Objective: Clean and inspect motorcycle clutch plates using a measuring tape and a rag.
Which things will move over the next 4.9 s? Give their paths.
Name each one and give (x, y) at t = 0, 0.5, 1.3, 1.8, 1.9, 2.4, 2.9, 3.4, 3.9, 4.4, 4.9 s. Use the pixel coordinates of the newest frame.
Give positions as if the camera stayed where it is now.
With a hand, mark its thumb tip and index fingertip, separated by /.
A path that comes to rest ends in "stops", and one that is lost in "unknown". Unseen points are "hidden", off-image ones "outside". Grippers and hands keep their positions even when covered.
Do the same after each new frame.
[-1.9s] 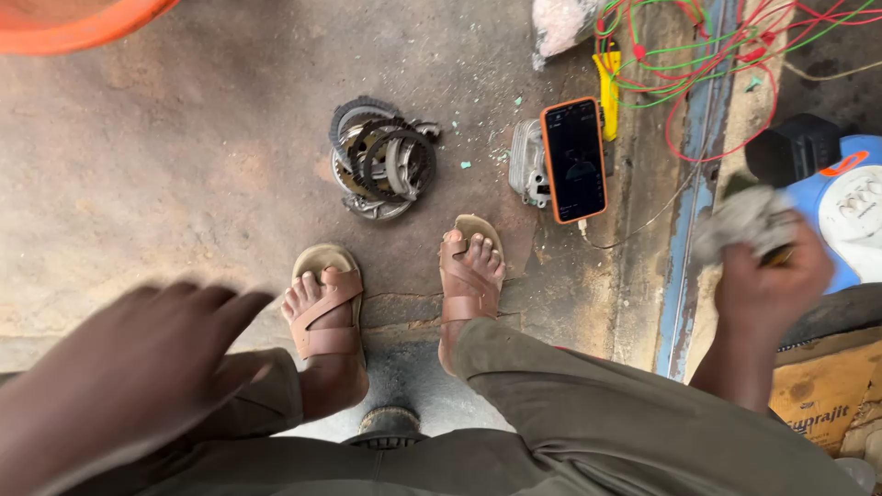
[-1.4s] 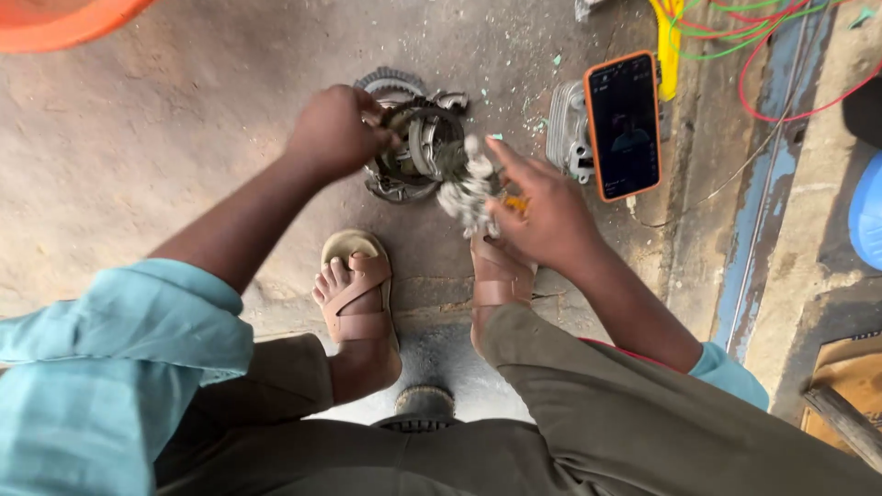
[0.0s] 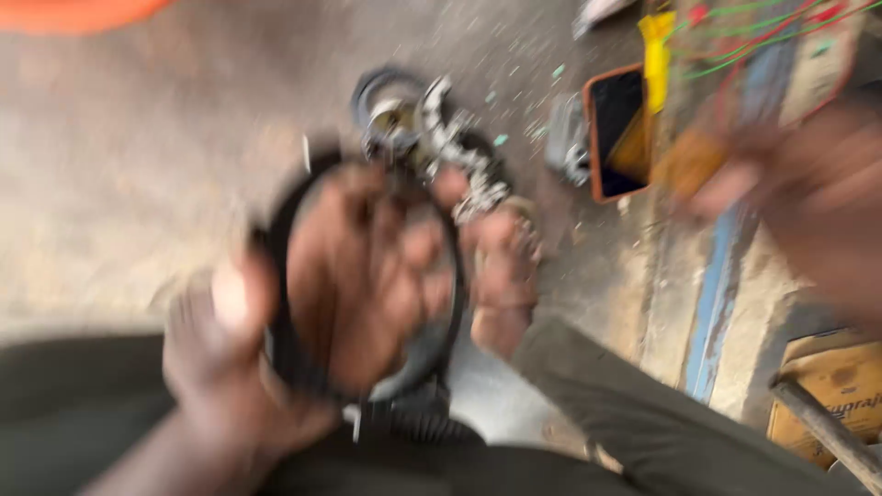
black clutch friction plate: (362, 278) hidden (474, 486) outside outside (447, 38) (440, 115) (445, 121) (369, 179) (264, 143) (306, 83)
orange hacksaw blade: (675, 163) (676, 249) outside (829, 165) (856, 92) (628, 120) (574, 132) (491, 109) (369, 146) (331, 122) (338, 75)
dirty grey rag: (482, 186) (482, 186) (482, 186) (482, 186) (482, 186) (482, 186) (483, 191) (485, 198) (422, 240) (562, 161) (442, 256)
right hand: (700, 207)/(673, 195) (881, 236)/(724, 197) outside/(769, 363) (839, 238)/(760, 194) (766, 188)/(711, 184) (598, 209)/(580, 217) (482, 208)/(524, 168) (489, 231)/(488, 163) (421, 252)/(442, 250) (580, 163)/(574, 154) (434, 287)/(432, 251)

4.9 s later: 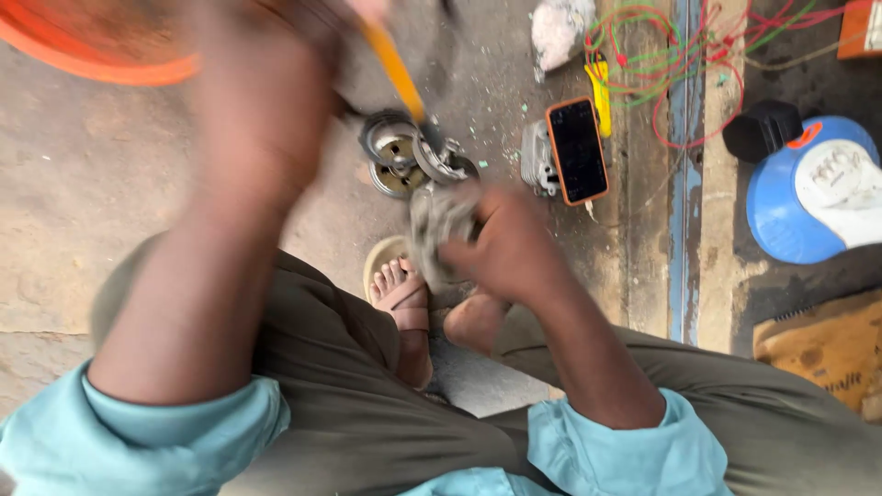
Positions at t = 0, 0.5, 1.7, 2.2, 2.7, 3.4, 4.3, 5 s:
black clutch friction plate: (383, 41) (447, 86) (499, 202) hidden hidden (481, 179) (526, 225) (566, 233)
orange hacksaw blade: (386, 55) (478, 113) (591, 169) (594, 123) (563, 150) (631, 97) (738, 101) (716, 191)
dirty grey rag: (444, 227) (604, 91) (671, 104) (556, 166) (843, 73) hidden (384, 191) (384, 191)
left hand: (364, 14)/(363, 30) (487, 126)/(478, 98) (527, 231)/(521, 223) (512, 211)/(504, 205) (466, 219)/(463, 228) (529, 195)/(523, 164) (512, 119)/(597, 171) (554, 154)/(633, 162)
right hand: (440, 241)/(437, 216) (592, 117)/(605, 90) (729, 74)/(709, 65) (594, 129)/(577, 108) (862, 93)/(837, 73) (554, 147)/(543, 136) (640, 120)/(625, 122) (610, 186)/(650, 177)

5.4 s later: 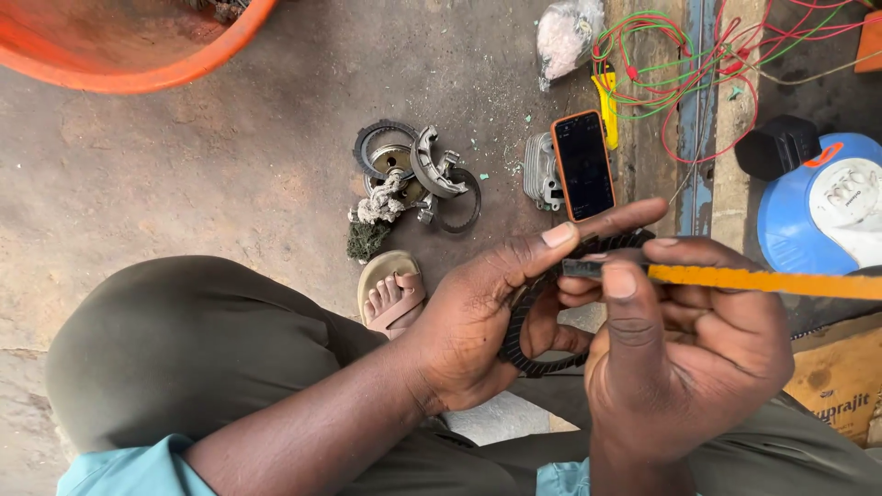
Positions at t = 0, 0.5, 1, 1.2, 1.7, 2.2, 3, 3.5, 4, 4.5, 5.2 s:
black clutch friction plate: (572, 303) (555, 305) (546, 304) (550, 305) (550, 306) (553, 303) (550, 303) (553, 307) stops
orange hacksaw blade: (730, 278) (716, 280) (719, 287) (724, 297) (704, 338) (709, 342) (708, 338) (709, 344) (713, 346) stops
left hand: (566, 216)/(649, 211) (529, 218)/(622, 215) (518, 240)/(616, 210) (520, 247)/(619, 214) (510, 246)/(613, 206) (506, 247)/(609, 199) (502, 256)/(610, 202) (505, 254)/(612, 204) (506, 254)/(612, 203) (503, 256)/(608, 202) (504, 261)/(605, 206)
right hand: (631, 264)/(664, 258) (587, 262)/(618, 259) (586, 270)/(611, 267) (595, 275)/(625, 268) (579, 277)/(615, 290) (581, 280)/(608, 297) (579, 282)/(608, 293) (583, 285)/(613, 300) (583, 286)/(616, 293) (581, 286)/(609, 298) (579, 291)/(612, 303)

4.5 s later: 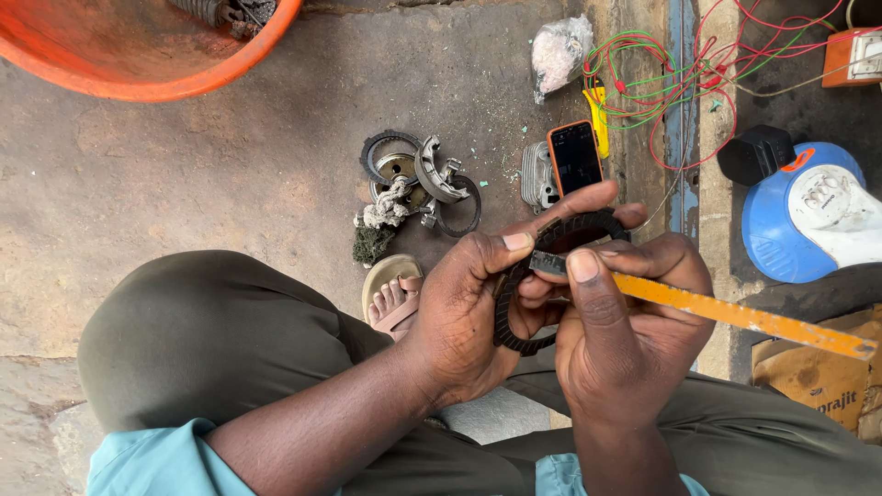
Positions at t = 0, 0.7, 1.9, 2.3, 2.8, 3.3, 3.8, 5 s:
black clutch friction plate: (561, 281) (562, 282) (552, 264) (600, 212) (554, 234) (499, 250) (496, 246) (537, 296)
orange hacksaw blade: (703, 306) (706, 311) (756, 325) (714, 312) (663, 305) (587, 283) (634, 283) (705, 348)
left hand: (516, 232)/(605, 188) (516, 237)/(603, 193) (489, 191)/(575, 150) (614, 214)/(616, 181) (729, 164)/(732, 148) (590, 134)/(599, 117) unknown
right hand: (584, 260)/(609, 271) (582, 266)/(611, 276) (670, 218)/(672, 200) (642, 208)/(653, 200) (589, 228)/(597, 218) (531, 262)/(526, 242) (547, 226)/(539, 216) (593, 257)/(592, 228)

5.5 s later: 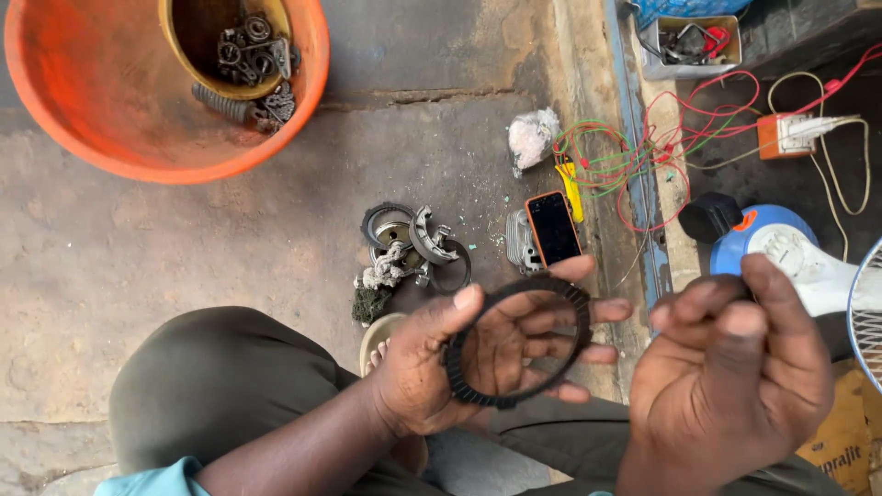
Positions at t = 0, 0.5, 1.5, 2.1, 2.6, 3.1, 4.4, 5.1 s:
orange hacksaw blade: (677, 373) (709, 388) (551, 410) (547, 414) (554, 416) (547, 415) (533, 414) (538, 416)
left hand: (469, 286)/(591, 268) (477, 273)/(590, 266) (488, 284)/(587, 285) (498, 286)/(576, 280) (493, 287)/(582, 277) (495, 288)/(580, 274) stops
right hand: (740, 300)/(749, 270) (590, 330)/(608, 312) (513, 351)/(535, 340) (509, 344)/(534, 338) (511, 357)/(537, 349) (508, 347)/(530, 338) (499, 334)/(519, 336) (504, 328)/(524, 333)

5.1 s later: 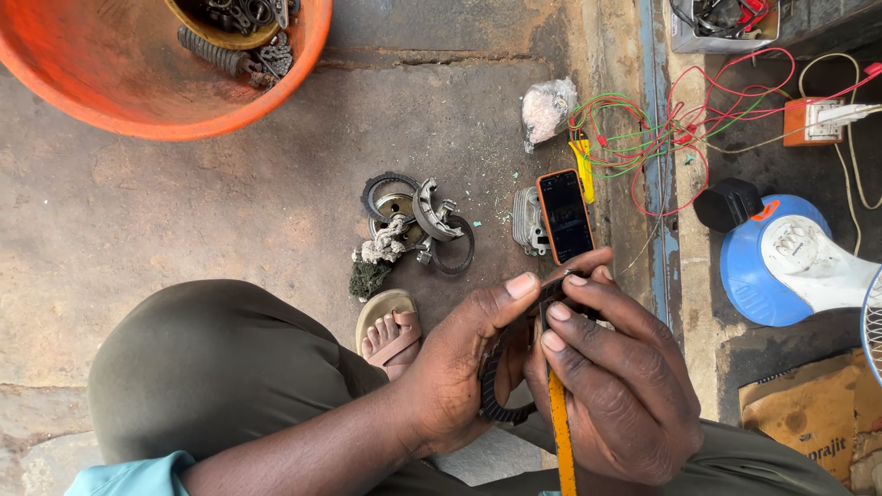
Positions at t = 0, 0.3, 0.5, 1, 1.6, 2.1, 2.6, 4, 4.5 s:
right hand: (524, 325)/(548, 332) (522, 335)/(554, 330) (523, 338)/(556, 333) (523, 345)/(555, 346) (520, 335)/(553, 333) stops

